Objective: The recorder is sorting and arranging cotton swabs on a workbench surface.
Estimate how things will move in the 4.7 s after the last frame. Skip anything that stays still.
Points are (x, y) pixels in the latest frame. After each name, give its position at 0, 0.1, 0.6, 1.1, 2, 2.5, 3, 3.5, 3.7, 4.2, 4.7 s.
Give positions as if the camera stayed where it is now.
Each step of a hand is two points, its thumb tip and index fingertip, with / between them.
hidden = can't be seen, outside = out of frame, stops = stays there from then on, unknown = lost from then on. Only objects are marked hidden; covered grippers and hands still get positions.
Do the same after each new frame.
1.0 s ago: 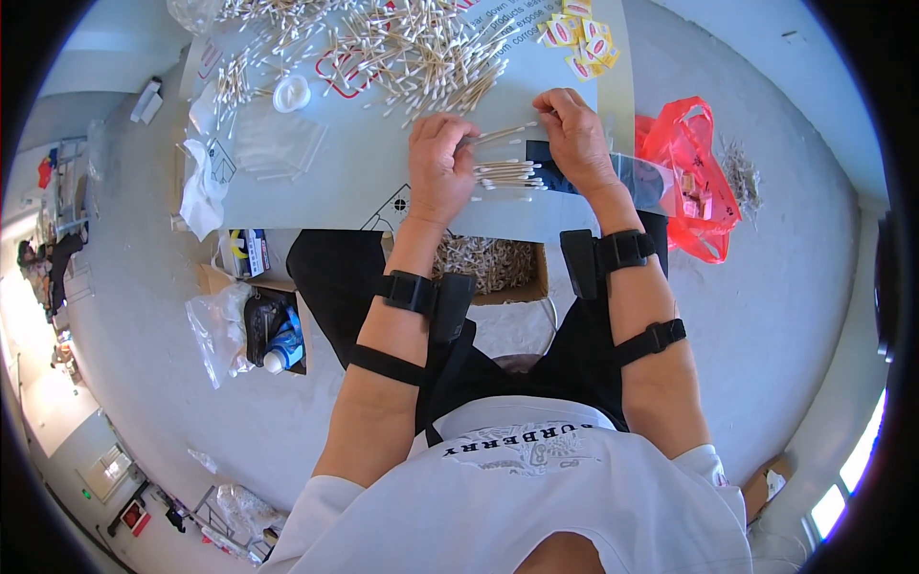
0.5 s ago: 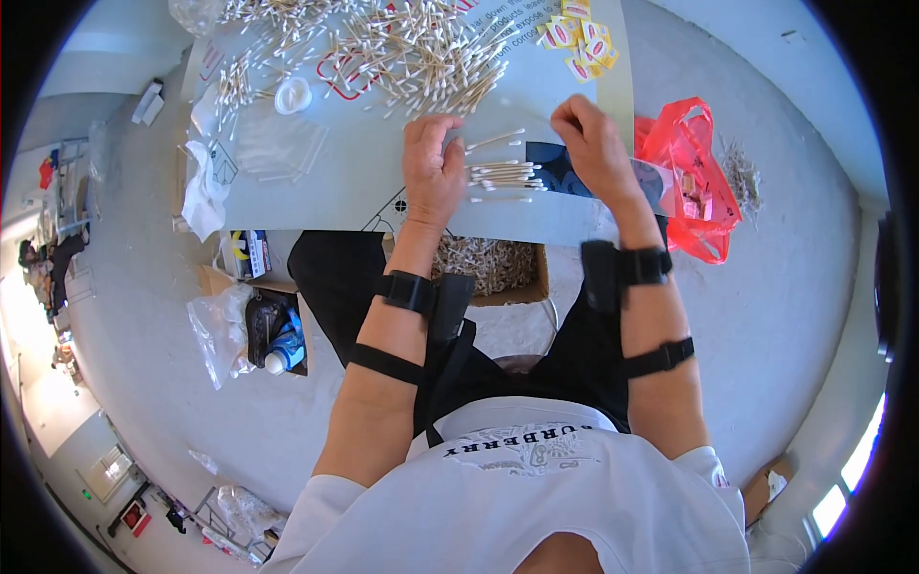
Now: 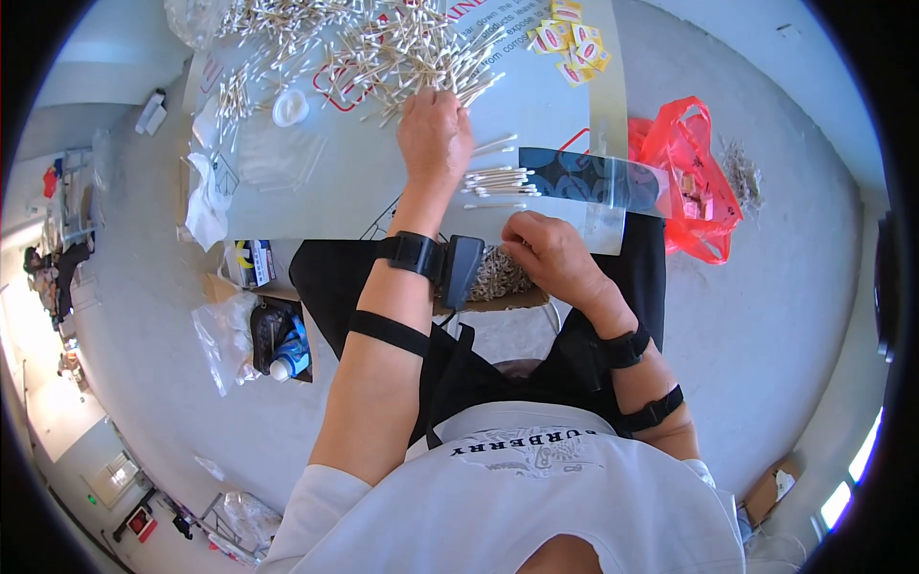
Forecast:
aligned bunch of cotton swabs: (501, 181) (501, 181) (501, 181) (503, 179) (534, 170) (575, 175) stops
loose heap of cotton swabs: (419, 60) (415, 51) (413, 43) (405, 44) stops
left hand: (464, 114)/(456, 111) (451, 103)/(444, 102) (432, 91)/(425, 89) (484, 167)/(483, 142) (502, 133)/(499, 108) (540, 129)/(548, 112) (557, 236)/(546, 169) (558, 196)/(529, 139) (548, 153)/(527, 116) (573, 196)/(565, 140) (576, 211)/(566, 150)
right hand: (508, 245)/(515, 240) (504, 244)/(510, 238) (506, 242)/(510, 240) (519, 222)/(525, 213) (569, 147)/(556, 122) (611, 157)/(601, 133) (614, 155)/(600, 133) (615, 155)/(601, 130) (612, 155)/(601, 130) (593, 193)/(599, 149) (608, 186)/(613, 171)

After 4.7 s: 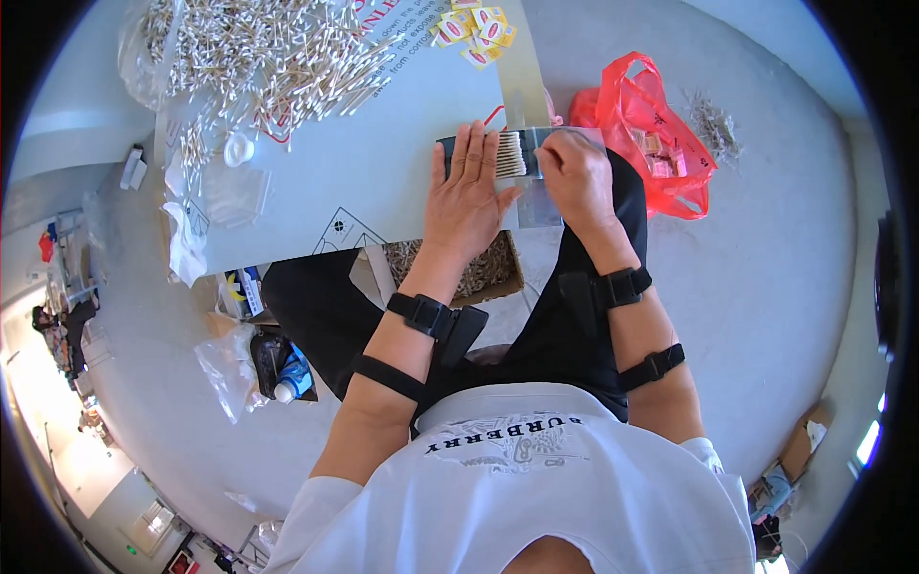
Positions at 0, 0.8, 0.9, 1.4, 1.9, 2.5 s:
aligned bunch of cotton swabs: (500, 155) (505, 151) (506, 150) (515, 153) stops
small clear plastic bag: (574, 143) (553, 147) stops
left hand: (515, 189)/(490, 133) (525, 183)/(494, 129) (528, 180)/(494, 127) (535, 190)/(503, 136) (539, 189)/(518, 131) (511, 147)/(479, 99)
right hand: (541, 158)/(544, 141) (542, 146)/(550, 145) (541, 150)/(548, 148) (539, 149)/(549, 151) (538, 146)/(546, 149) (570, 134)/(581, 131)

